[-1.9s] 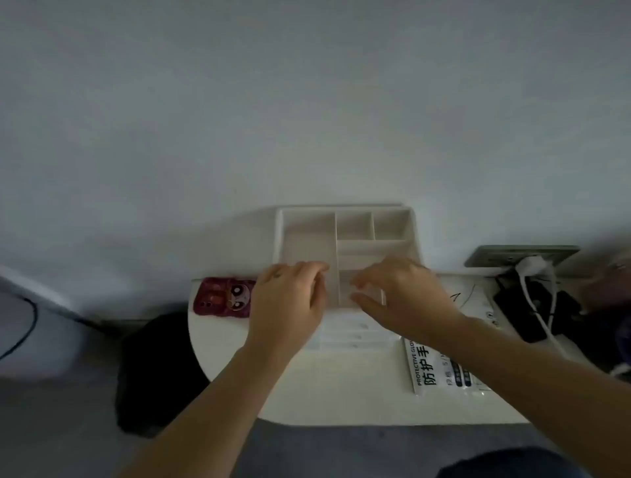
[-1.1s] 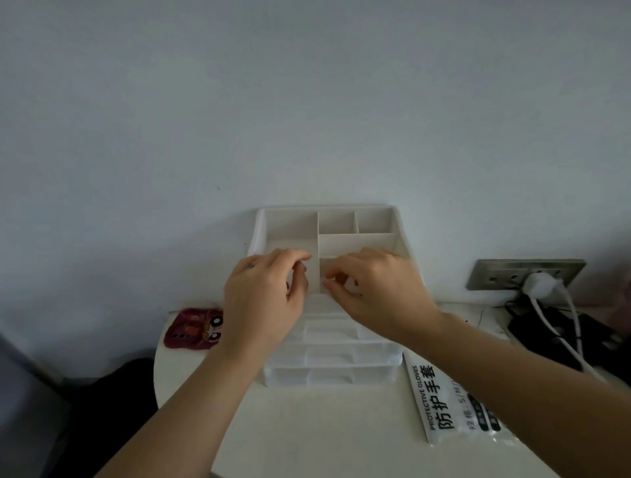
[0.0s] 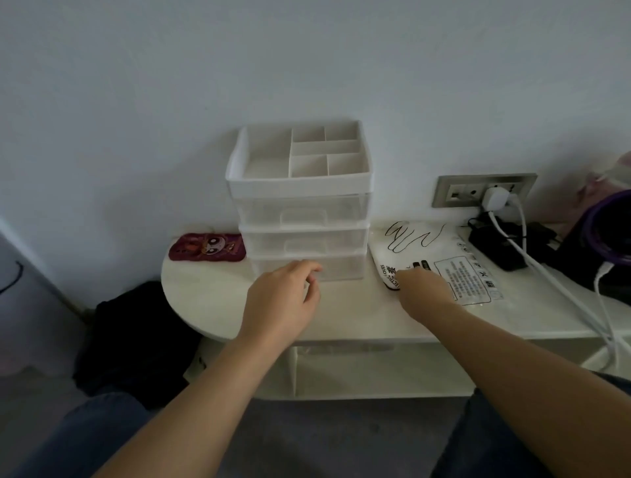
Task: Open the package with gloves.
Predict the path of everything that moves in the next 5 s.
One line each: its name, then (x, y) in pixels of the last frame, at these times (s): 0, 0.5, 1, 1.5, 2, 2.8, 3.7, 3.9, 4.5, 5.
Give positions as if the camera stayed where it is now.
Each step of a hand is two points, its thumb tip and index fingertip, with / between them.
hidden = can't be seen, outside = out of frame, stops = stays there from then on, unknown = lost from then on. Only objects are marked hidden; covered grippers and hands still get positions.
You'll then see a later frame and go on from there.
plastic glove package: (434, 261) (492, 235) (386, 301) (282, 287) (291, 302) (296, 280) (407, 274) (485, 270) (517, 221) (457, 219)
left hand: (313, 277)/(319, 263) (372, 235)/(373, 199) (302, 232)/(290, 212) (299, 217)/(293, 220) (309, 248)/(315, 213) (273, 252)/(297, 211) (345, 214)/(349, 213) (432, 186)/(433, 189) (484, 162)/(487, 163) (457, 263)/(478, 261)
right hand: (414, 285)/(403, 286) (449, 175)/(456, 182) (392, 196)/(413, 207) (290, 270)/(294, 232) (307, 229)/(311, 230) (359, 133)/(353, 145) (431, 103)/(424, 120) (521, 95)/(504, 110) (618, 150)/(597, 152) (527, 270)/(534, 265)

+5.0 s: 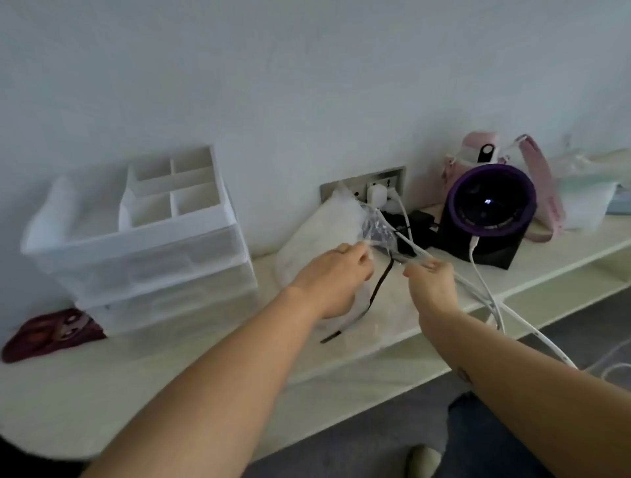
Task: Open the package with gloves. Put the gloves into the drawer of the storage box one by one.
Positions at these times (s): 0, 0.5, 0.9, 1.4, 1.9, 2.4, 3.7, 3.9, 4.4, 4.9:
plastic glove package: (330, 237) (329, 276) (325, 286) stops
clear plastic drawer: (187, 323) (187, 323) (187, 323) (187, 323) (187, 323) (187, 323) (174, 342) (175, 373) stops
clear disposable glove: hidden hidden hidden hidden hidden (347, 263) (289, 341) (292, 342) (275, 340) (215, 375)
left hand: (347, 279)/(366, 271) (335, 330)/(333, 286) (326, 313)/(328, 305) (305, 291)/(310, 291) (308, 292)/(315, 288) (250, 310)/(255, 307) (189, 330)/(196, 346) (193, 355)/(199, 373) (190, 371)/(205, 376) (175, 300)/(181, 297)
right hand: (411, 268)/(417, 260) (389, 291)/(377, 271) (383, 265)/(381, 265) (341, 306)/(329, 286) (345, 296)/(341, 300) (346, 228)/(345, 244) (250, 284)/(225, 255) (250, 285)/(225, 255) (232, 252)/(218, 238) (124, 298)/(144, 270)

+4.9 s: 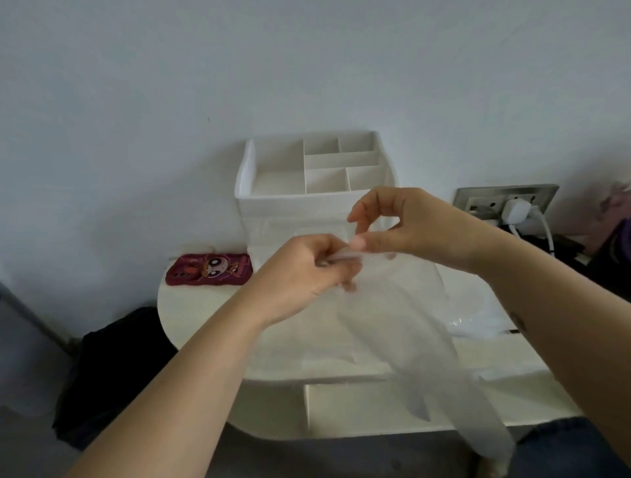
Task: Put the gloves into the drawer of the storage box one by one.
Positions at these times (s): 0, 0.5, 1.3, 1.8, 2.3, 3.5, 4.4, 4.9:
clear disposable glove: (404, 335) (342, 301) (305, 309) (323, 317) (326, 317) (328, 319) hidden hidden
clear disposable glove: hidden hidden hidden hidden hidden hidden (455, 281) (361, 290)
left hand: (362, 259)/(360, 258) (314, 283)/(316, 293) (270, 287)/(267, 272) (311, 328)/(308, 320) (309, 336)/(313, 299) (438, 335)/(439, 309) (415, 242)/(433, 257) (330, 275)/(335, 281)
right hand: (350, 244)/(348, 226) (350, 270)/(352, 250) (319, 329)/(315, 312) (329, 317)/(323, 299) (336, 313)/(326, 284) (460, 325)/(449, 317) (462, 260)/(473, 238) (385, 255)/(383, 270)

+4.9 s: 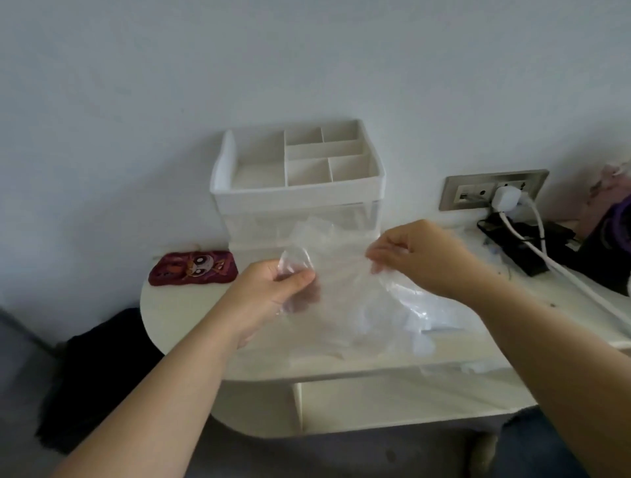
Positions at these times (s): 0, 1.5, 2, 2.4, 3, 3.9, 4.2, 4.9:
clear disposable glove: (345, 286) (318, 327) (307, 296) (303, 291) (306, 302) (311, 312) stops
left hand: (312, 272)/(317, 277) (275, 285)/(283, 277) (299, 271)/(295, 286) (270, 281)/(275, 293) (292, 302)/(299, 293) (311, 333)/(304, 309) (307, 343)/(305, 297) (308, 338)/(299, 299)
right hand: (369, 249)/(367, 265) (311, 316)/(319, 306) (305, 262)/(310, 265) (309, 308)/(302, 291) (302, 292)/(297, 278) (307, 333)/(308, 293) (317, 344)/(314, 289) (349, 311)/(319, 326)

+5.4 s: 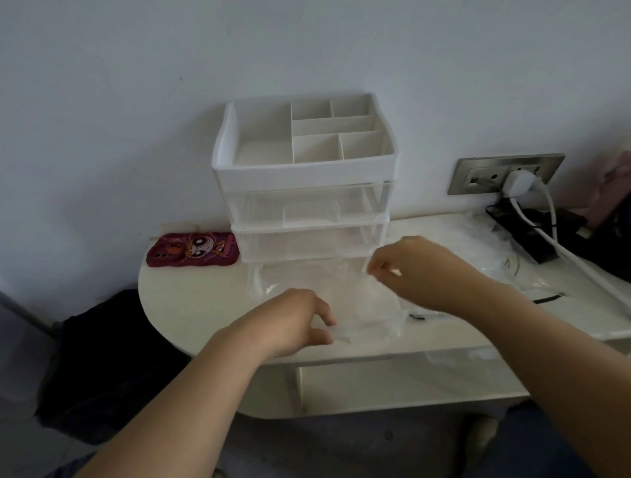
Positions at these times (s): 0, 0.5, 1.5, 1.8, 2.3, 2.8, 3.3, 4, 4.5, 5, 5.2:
clear disposable glove: hidden hidden (448, 286) (433, 298) (345, 280) (320, 278) (323, 276) (305, 246) (306, 249) (344, 253) (331, 264)
left hand: (337, 337)/(336, 322) (354, 325)/(351, 299) (362, 305)/(368, 289) (390, 280)/(393, 286) (342, 250)/(361, 250) (313, 263)/(343, 260) (319, 260)/(351, 254) (306, 231)/(328, 226) (277, 231)/(314, 233) (293, 243)/(317, 246) (296, 255)/(308, 257)
right hand: (372, 262)/(363, 270) (483, 295)/(473, 293) (463, 285)/(466, 296) (425, 256)/(431, 267) (362, 240)/(340, 256) (339, 271)/(334, 242) (326, 264)/(333, 240) (296, 304)/(317, 231) (347, 243)/(330, 241) (399, 208)/(386, 218) (411, 233)/(399, 238)

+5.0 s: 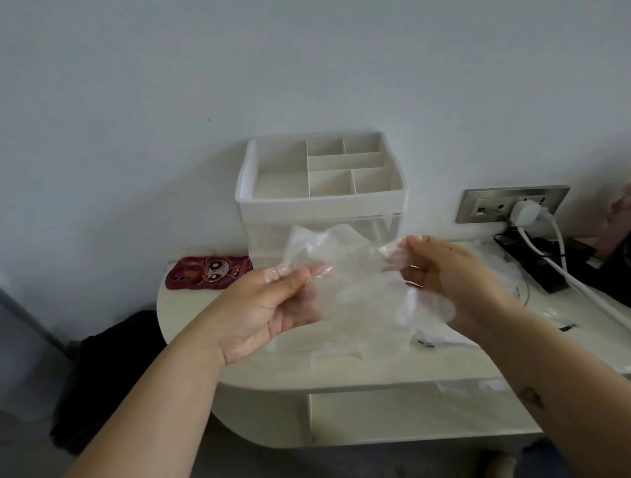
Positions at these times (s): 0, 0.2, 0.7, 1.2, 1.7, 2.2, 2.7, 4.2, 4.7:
clear disposable glove: (355, 281) (342, 291) (323, 307) (313, 314) (315, 313) (331, 315) (349, 316) (330, 320) hidden
clear disposable glove: hidden hidden hidden hidden hidden hidden hidden (465, 322) (331, 304)
left hand: (308, 272)/(329, 274) (310, 282)/(321, 284) (309, 296)/(321, 297) (287, 291)/(280, 276) (290, 286)/(284, 273) (331, 333)/(311, 302) (324, 320)/(320, 302) (425, 312)/(423, 323) (327, 270)/(348, 270)
right hand: (407, 239)/(395, 249) (419, 262)/(407, 267) (323, 353)/(321, 307) (314, 335)/(344, 338) (335, 321)/(324, 303) (342, 334)/(346, 318) (368, 291)/(366, 288) (454, 289)/(462, 309) (345, 296)/(329, 286)

